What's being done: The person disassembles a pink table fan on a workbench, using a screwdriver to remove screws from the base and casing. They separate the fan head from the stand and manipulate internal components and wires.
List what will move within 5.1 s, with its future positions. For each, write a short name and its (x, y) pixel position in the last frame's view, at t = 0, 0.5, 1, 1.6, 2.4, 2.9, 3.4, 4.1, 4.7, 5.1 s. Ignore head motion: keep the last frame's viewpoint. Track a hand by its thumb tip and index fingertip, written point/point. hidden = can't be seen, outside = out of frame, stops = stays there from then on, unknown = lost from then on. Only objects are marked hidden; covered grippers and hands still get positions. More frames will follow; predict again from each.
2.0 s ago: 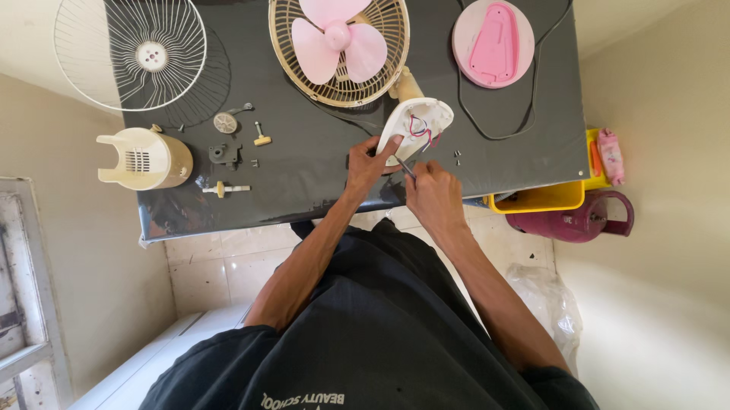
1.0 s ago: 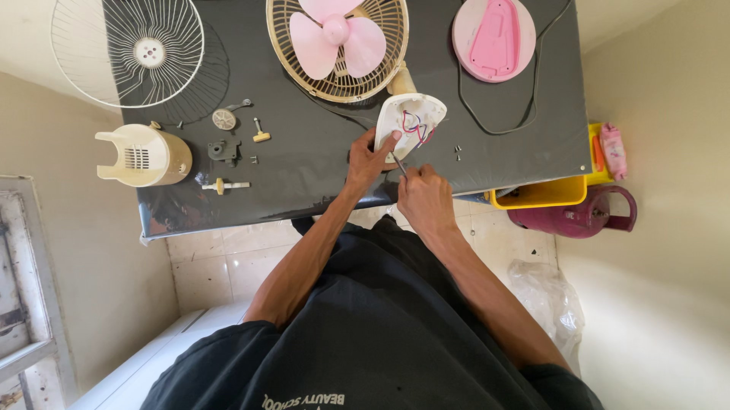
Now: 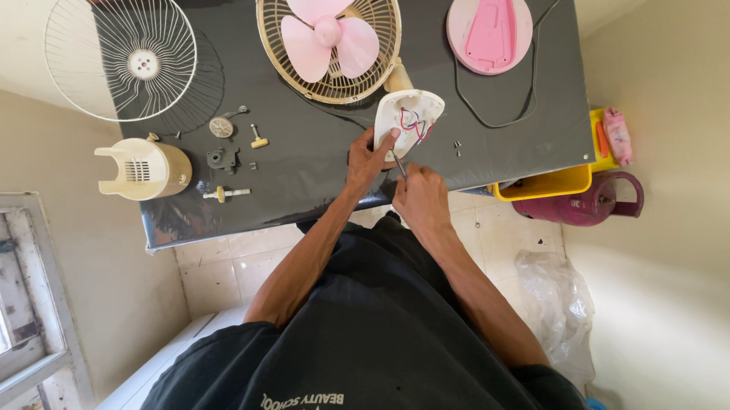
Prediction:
right hand: (400, 178)/(410, 180) (398, 179)/(417, 165) (402, 175)/(404, 179) (403, 183)/(408, 171) (406, 182)/(410, 169) (403, 176)/(405, 177) (406, 172)/(404, 174) (402, 185)/(405, 183) (403, 185)/(412, 181) (400, 181)/(401, 185)

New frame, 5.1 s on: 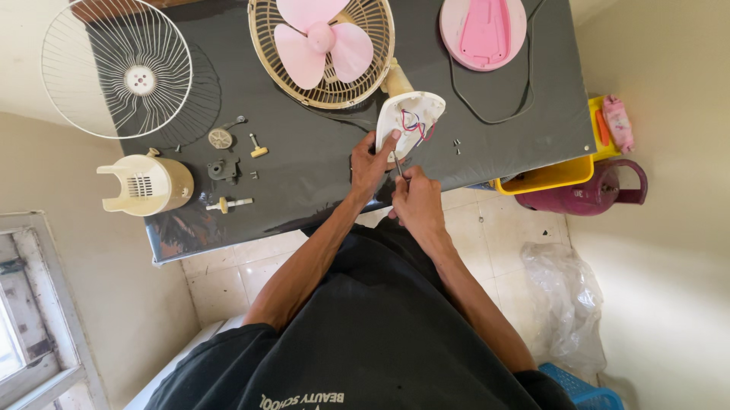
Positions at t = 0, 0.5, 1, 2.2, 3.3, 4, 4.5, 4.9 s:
table fan with pink blades and cream stand: (350, 65) (355, 63) (353, 59) (352, 55) (355, 49) (353, 54) stops
blue-handled screwdriver: (400, 174) (423, 185) (436, 155) (435, 136) hidden (439, 137) hidden hidden
left hand: (395, 132)/(397, 138) (397, 149)/(395, 136) (390, 140)/(389, 138) (366, 101)/(375, 99) (376, 72)/(370, 62) (370, 60)/(364, 48) (374, 68)/(368, 55) (381, 75)/(377, 60)
right hand: (398, 179)/(399, 183) (423, 189)/(424, 186) (438, 172)/(442, 149) (440, 152)/(442, 129) (430, 119)/(431, 109) (451, 140)/(452, 116) (418, 113)/(419, 109) (411, 108)/(410, 104)

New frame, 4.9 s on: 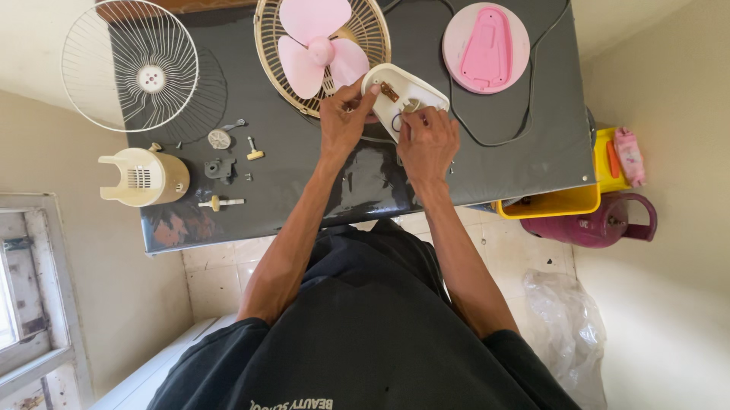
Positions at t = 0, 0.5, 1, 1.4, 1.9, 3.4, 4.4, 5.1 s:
left hand: (377, 86)/(375, 71) (349, 80)/(355, 87) (355, 83)/(366, 85) (389, 111)/(380, 89) (384, 108)/(375, 88) (383, 100)/(359, 92) (386, 107)/(370, 85) (386, 107)/(371, 87)
right hand: (405, 120)/(403, 116) (407, 120)/(414, 107) (395, 112)/(392, 106) (398, 103)/(400, 95) (403, 105)/(401, 85) (392, 110)/(394, 95) (405, 123)/(407, 114) (417, 109)/(413, 101)

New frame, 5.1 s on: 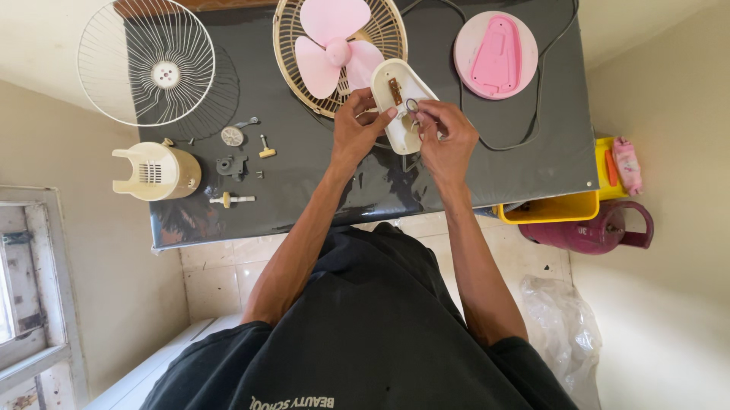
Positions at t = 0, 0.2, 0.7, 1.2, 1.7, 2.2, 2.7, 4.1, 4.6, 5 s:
left hand: (394, 110)/(379, 90) (391, 110)/(362, 83) (405, 132)/(399, 98) (394, 106)/(390, 102) (393, 105)/(389, 96) (386, 114)/(388, 100) (397, 130)/(397, 102) (389, 115)/(377, 99) (381, 99)/(366, 78) (377, 97)/(370, 82)
right hand: (424, 112)/(421, 104) (435, 104)/(433, 99) (443, 95)/(444, 93) (414, 124)/(427, 97) (402, 124)/(413, 115) (405, 121)/(410, 109) (410, 118)/(408, 109) (409, 137)/(402, 115) (447, 133)/(453, 110) (440, 124)/(445, 123)

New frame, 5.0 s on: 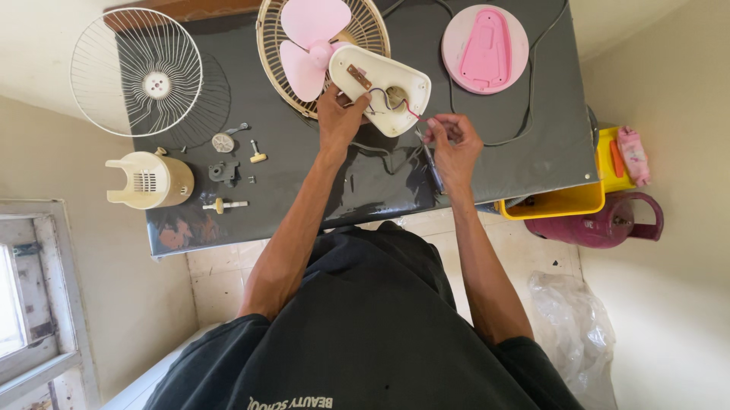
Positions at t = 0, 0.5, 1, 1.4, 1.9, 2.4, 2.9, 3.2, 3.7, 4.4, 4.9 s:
round pink fan base: (485, 49) (485, 49) (485, 49) (485, 49) (485, 49) (485, 49) (484, 62) (479, 59) (491, 72) (550, 54) (412, 93)
left hand: (368, 96)/(360, 81) (370, 97)/(363, 84) (379, 99)/(373, 88) (384, 103)/(376, 88) (386, 94)/(380, 87) (380, 104)/(365, 91) (384, 96)/(373, 82) (380, 100)/(378, 100) (371, 106)/(372, 100) (364, 112)/(360, 90) (362, 112)/(358, 89)
right hand: (432, 121)/(437, 120) (415, 121)/(446, 85) (392, 110)/(431, 77) (394, 104)/(432, 66) (494, 95)/(509, 74) (483, 100)/(495, 73) (477, 109)/(486, 95) (477, 104)/(478, 95) (492, 110)/(495, 94) (567, 104)/(580, 95) (425, 141)/(453, 93)

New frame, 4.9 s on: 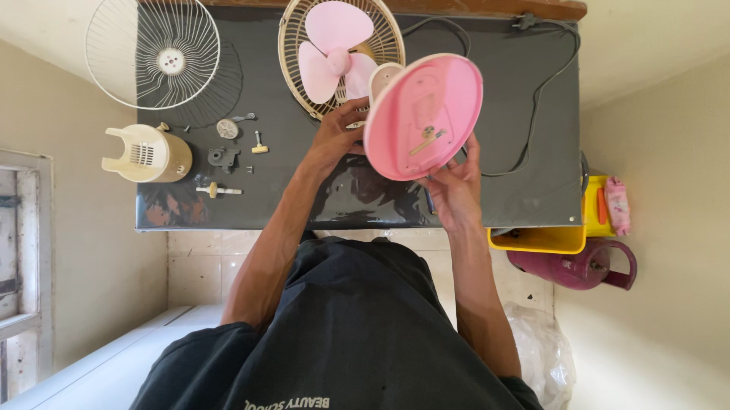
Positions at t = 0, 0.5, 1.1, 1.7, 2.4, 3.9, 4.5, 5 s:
table fan with pink blades and cream stand: (357, 76) (355, 75) (356, 74) (357, 80) (348, 80) (362, 69) (362, 49) (330, 59)
round pink fan base: (423, 117) (404, 125) (415, 127) (412, 118) (399, 109) (334, 43) (326, 34) (388, 84)
left hand: (372, 127)/(372, 104) (377, 130)/(378, 104) (382, 125)/(387, 101) (389, 133)/(386, 111) (384, 126)/(377, 110) (322, 56)/(337, 58) (313, 47)/(327, 53) (368, 100)/(365, 93)
right hand: (430, 166)/(463, 124) (416, 168)/(450, 134) (428, 155)/(437, 153) (424, 148)/(435, 153) (433, 124)/(432, 126) (398, 96)/(401, 79) (388, 58)/(390, 41) (453, 86)/(428, 88)

